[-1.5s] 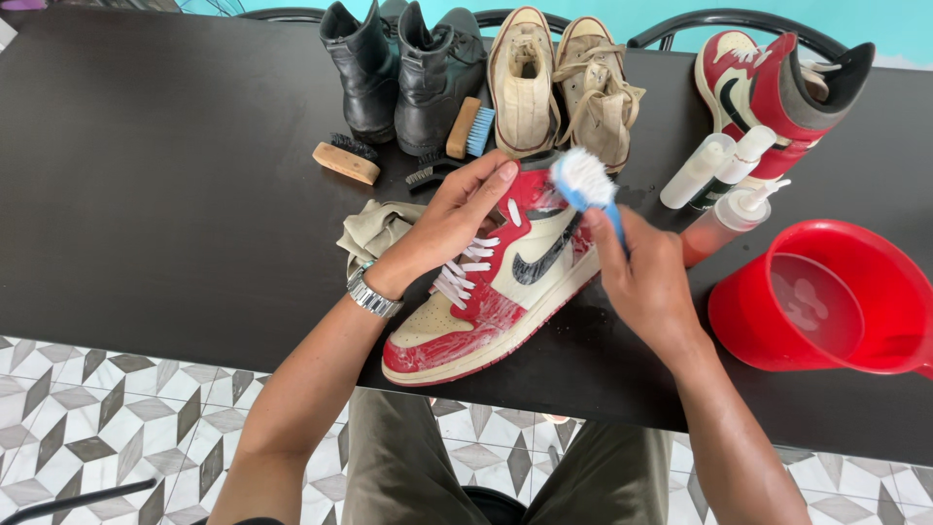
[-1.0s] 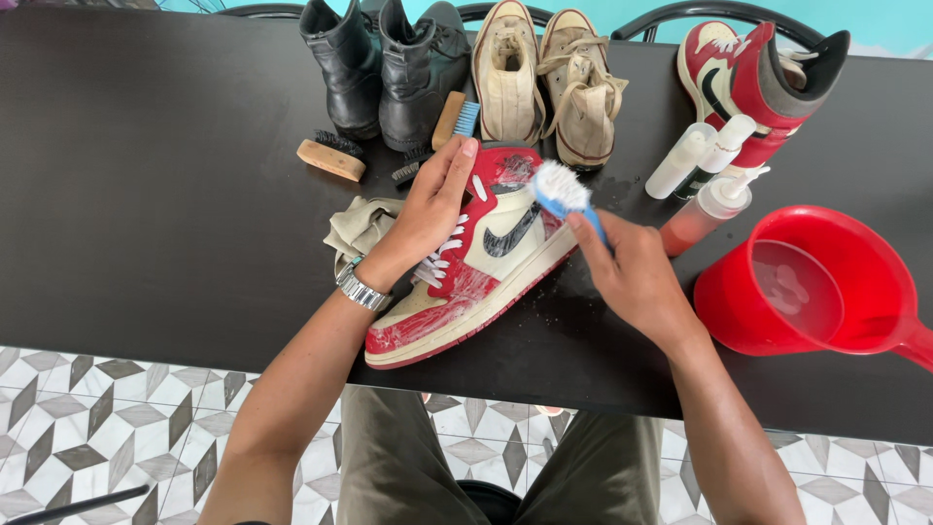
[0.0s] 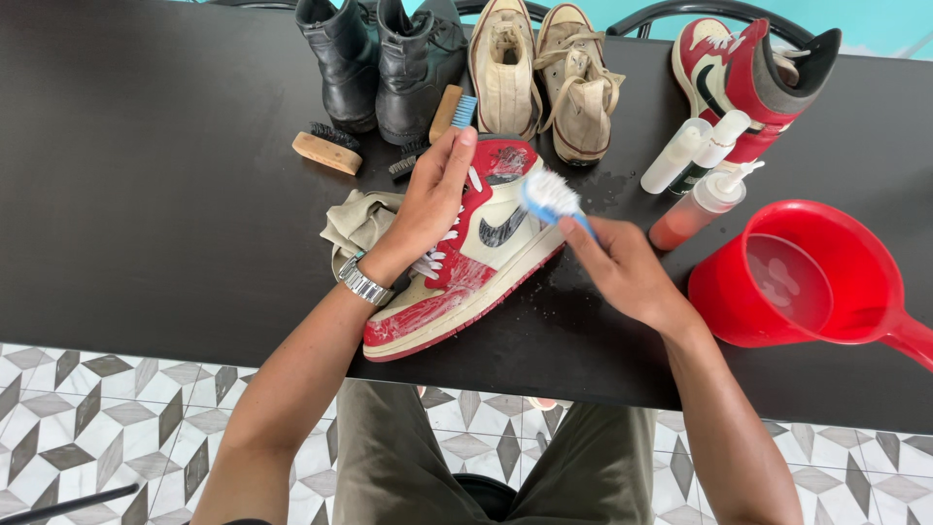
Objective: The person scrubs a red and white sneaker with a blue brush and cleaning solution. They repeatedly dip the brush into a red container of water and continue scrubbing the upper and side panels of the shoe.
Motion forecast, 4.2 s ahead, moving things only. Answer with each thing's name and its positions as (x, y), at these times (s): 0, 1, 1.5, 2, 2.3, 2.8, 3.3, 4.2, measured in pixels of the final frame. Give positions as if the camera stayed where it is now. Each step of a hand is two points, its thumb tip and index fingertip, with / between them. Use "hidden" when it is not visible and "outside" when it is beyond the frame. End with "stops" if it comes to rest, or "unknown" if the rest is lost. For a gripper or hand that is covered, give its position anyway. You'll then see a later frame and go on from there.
red and white high-top sneaker: (472, 257) (476, 255) (480, 263) (481, 255) (481, 254) (479, 254) (480, 250) (490, 247)
long blue brush with white bristles: (576, 220) (583, 323) (603, 336) (618, 333) (620, 318) (604, 340) (606, 333) (627, 317)
left hand: (463, 136)/(478, 171) (501, 205)/(498, 233) (507, 222)/(486, 262) (518, 221)/(485, 265) (516, 218)/(484, 262) (517, 218)/(485, 262) (518, 216)/(484, 262) (516, 211)/(490, 256)
right hand: (570, 218)/(591, 269) (578, 324)/(591, 371) (600, 333)/(593, 388) (602, 334)/(600, 381) (597, 325)/(599, 365) (595, 342)/(594, 392) (599, 335)/(601, 385) (605, 326)/(615, 378)

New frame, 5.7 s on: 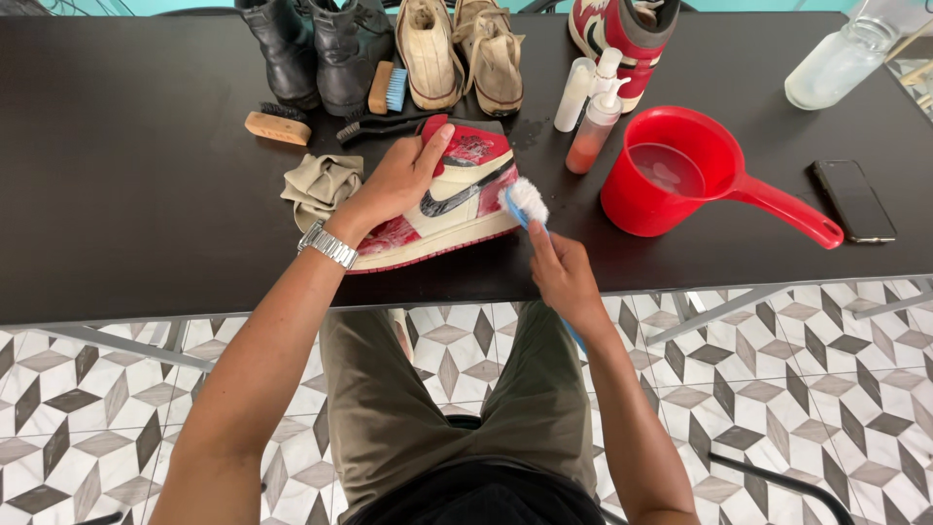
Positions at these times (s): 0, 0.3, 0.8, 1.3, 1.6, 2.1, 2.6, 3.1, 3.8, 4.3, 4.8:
red and white high-top sneaker: (437, 204) (435, 204) (417, 198) (417, 198) (417, 198) (417, 198) (417, 198) (440, 204) (439, 212) (449, 214) (449, 214)
long blue brush with white bristles: (534, 227) (535, 220) (721, 190) (706, 168) (709, 164) (710, 161) (726, 161) (573, 222) (496, 200) (500, 180) (479, 170)
left hand: (447, 134)/(430, 184) (450, 122)/(437, 168) (546, 158)/(533, 137) (631, 157)/(627, 168) (626, 162)/(625, 165) (644, 150)/(641, 167) (617, 119)/(594, 129) (479, 194)/(443, 193) (438, 145)/(415, 185) (431, 137)/(424, 181) (419, 134)/(419, 183)
right hand: (539, 220)/(541, 271) (526, 225)/(536, 259) (688, 199)/(694, 175) (685, 167)/(689, 164) (682, 168)/(695, 170) (688, 161)/(703, 157) (706, 158)/(724, 143) (566, 227)/(575, 242) (484, 217)/(509, 242) (484, 202)/(525, 228) (463, 196)/(512, 228)

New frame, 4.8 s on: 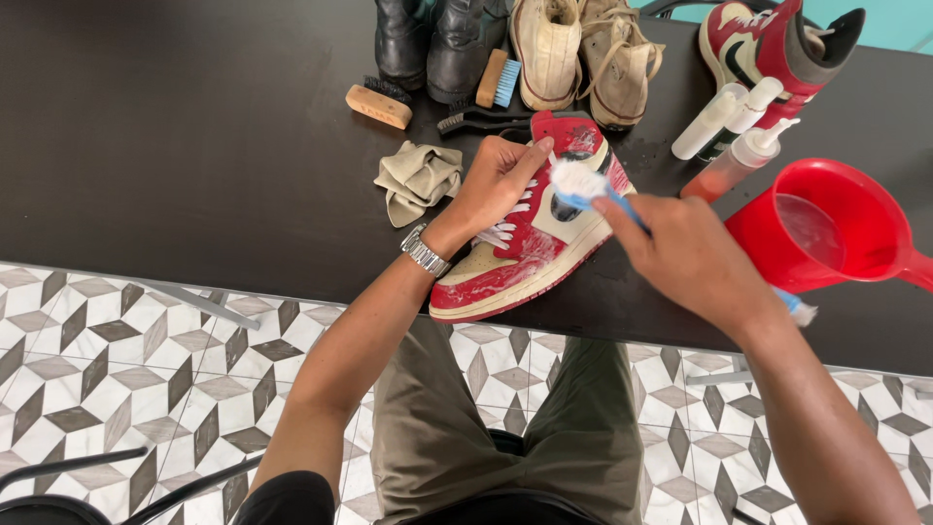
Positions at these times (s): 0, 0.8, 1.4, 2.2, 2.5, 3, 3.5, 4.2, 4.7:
red and white high-top sneaker: (536, 226) (534, 227) (523, 224) (520, 219) (518, 217) (520, 213) (524, 210) (534, 212) (534, 211)
long blue brush with white bristles: (615, 200) (626, 206) (651, 217) (626, 249) (638, 241) (606, 270) (572, 281) (530, 315) (519, 319)
left hand: (543, 144)/(531, 196) (543, 144)/(504, 195) (529, 140)/(517, 188) (532, 142)/(517, 183) (535, 144)/(526, 177) stops
right hand: (591, 226)/(638, 270) (596, 228)/(658, 270) (635, 227)/(662, 277) (621, 254)/(629, 308) (628, 254)/(625, 299) (608, 269)/(603, 304) (567, 289)/(590, 323) (523, 315)/(556, 341) (520, 324)/(548, 342)

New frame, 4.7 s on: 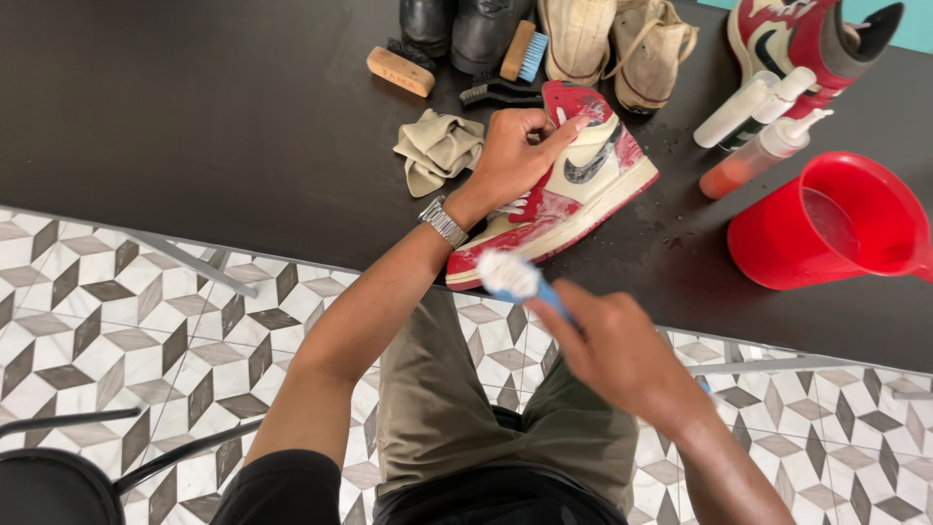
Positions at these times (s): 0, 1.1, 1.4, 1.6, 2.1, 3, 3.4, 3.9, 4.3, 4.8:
long blue brush with white bristles: (545, 295) (676, 212) (669, 209) (690, 182) (679, 167) (662, 163) (678, 154) (682, 162) (663, 181) (687, 167)
left hand: (579, 121)/(555, 153) (572, 120)/(548, 152) (574, 117)/(549, 151) (573, 118)/(547, 152) (569, 118)/(547, 151) (565, 117)/(545, 148) (568, 117)/(545, 149) (575, 123)/(532, 161) stops
right hand: (547, 300)/(572, 319) (649, 223)/(655, 257) (660, 205)/(654, 250) (667, 194)/(665, 234) (659, 173)/(658, 221) (654, 155)/(655, 207) (663, 153)/(663, 204) (656, 162)/(673, 218) (650, 175)/(670, 227) (661, 169)/(682, 221)

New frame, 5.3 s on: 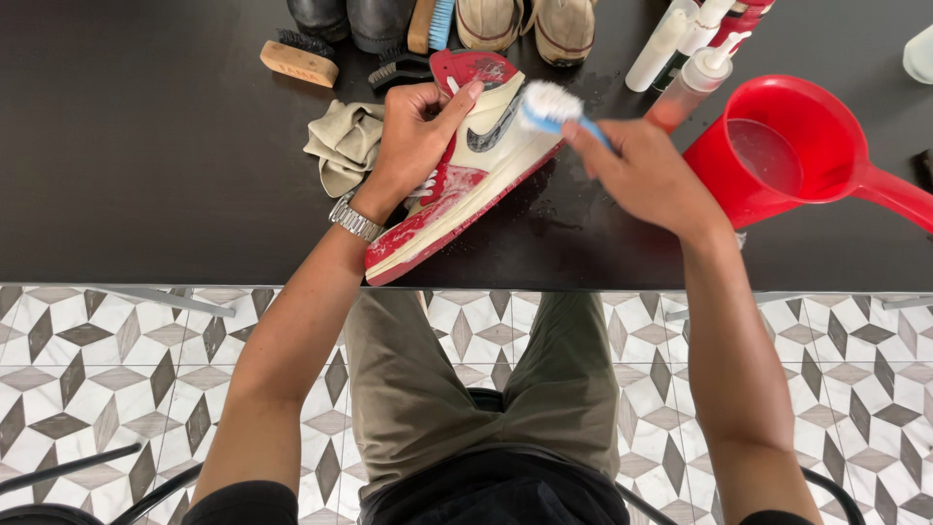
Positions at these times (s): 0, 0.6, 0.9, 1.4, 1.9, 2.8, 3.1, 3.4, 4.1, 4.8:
long blue brush with white bristles: (586, 127) (592, 117) (588, 116) (582, 108) (573, 108) (576, 113) (582, 111) (585, 114) (569, 146) (594, 119)
left hand: (479, 87)/(440, 134) (478, 88)/(436, 135) (479, 87)/(438, 135) (477, 87)/(437, 135) (472, 85)/(457, 125) stops
right hand: (559, 135)/(602, 182) (564, 127)/(599, 181) (561, 123)/(595, 182) (552, 120)/(590, 174) (555, 120)/(584, 170) (556, 125)/(583, 176) (560, 124)/(591, 173) (568, 122)/(598, 174) (561, 143)/(590, 189) (576, 129)/(600, 178)

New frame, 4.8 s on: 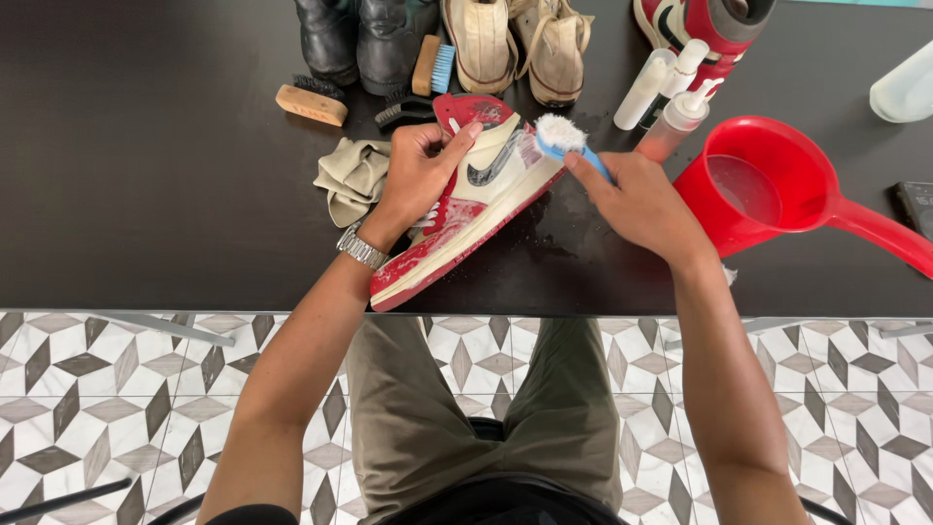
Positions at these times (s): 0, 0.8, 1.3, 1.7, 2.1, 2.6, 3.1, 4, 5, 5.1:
red and white high-top sneaker: (468, 203) (467, 200) (466, 200) (467, 201) (483, 205) (503, 226) (505, 228) (496, 226) (483, 219) (485, 218)
long blue brush with white bristles: (589, 157) (583, 167) (577, 175) (592, 172) (593, 208) (576, 239) (580, 221) (566, 248) (549, 240) (577, 205)
left hand: (475, 125)/(461, 160) (475, 123)/(460, 162) (474, 123)/(460, 161) (476, 122)/(461, 161) (496, 120)/(475, 165) (534, 139)/(491, 191) (533, 136)/(488, 193) (513, 126)/(474, 183) (521, 122)/(476, 181) (521, 125)/(477, 184)
right hand: (572, 167)/(596, 211) (567, 172)/(594, 218) (565, 178)/(590, 221) (576, 178)/(597, 223) (586, 203)/(603, 249) (568, 245)/(588, 276) (569, 224)/(590, 258) (564, 240)/(594, 276) (541, 239)/(578, 269) (553, 231)/(588, 262)

